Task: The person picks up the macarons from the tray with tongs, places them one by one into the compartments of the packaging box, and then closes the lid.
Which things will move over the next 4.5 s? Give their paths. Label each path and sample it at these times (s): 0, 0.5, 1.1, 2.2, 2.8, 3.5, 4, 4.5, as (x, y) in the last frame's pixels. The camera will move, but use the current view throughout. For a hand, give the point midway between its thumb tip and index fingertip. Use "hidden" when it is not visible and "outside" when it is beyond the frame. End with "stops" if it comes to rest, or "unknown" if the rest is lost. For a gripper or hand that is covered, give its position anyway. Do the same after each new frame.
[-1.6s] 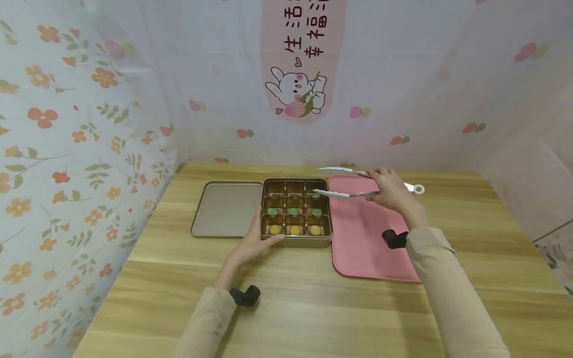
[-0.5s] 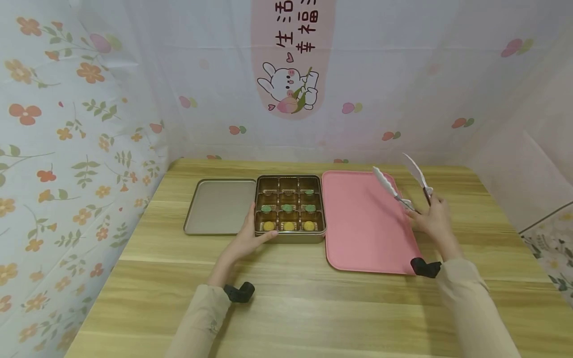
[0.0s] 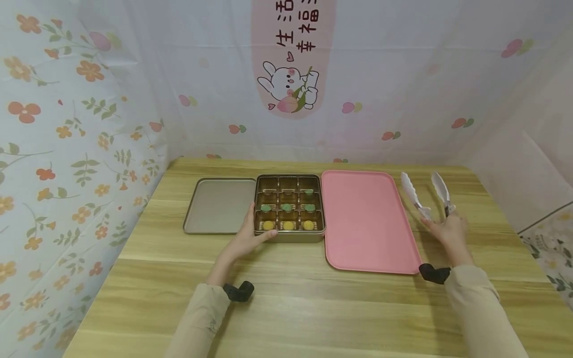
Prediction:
white-tipped metal tongs: (435, 211) (435, 218) hidden (435, 225) stops
square metal box lid: (220, 206) (220, 206) (220, 206) (220, 206) (220, 206) (218, 205) (212, 210) (200, 220)
left hand: (266, 216) (266, 215) (266, 216) (223, 217) (201, 217) (199, 215) (183, 213) unknown

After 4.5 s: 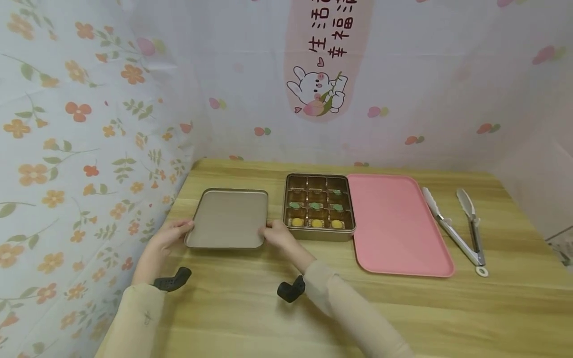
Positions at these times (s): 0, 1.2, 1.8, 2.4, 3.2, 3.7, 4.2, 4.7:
square metal box lid: (228, 219) (303, 198) (317, 183) (322, 165) (330, 175) (321, 184) (321, 187) (320, 195)
right hand: (263, 231) (340, 196) (353, 181) (362, 168) (366, 176) (355, 183) (355, 185) (351, 195)

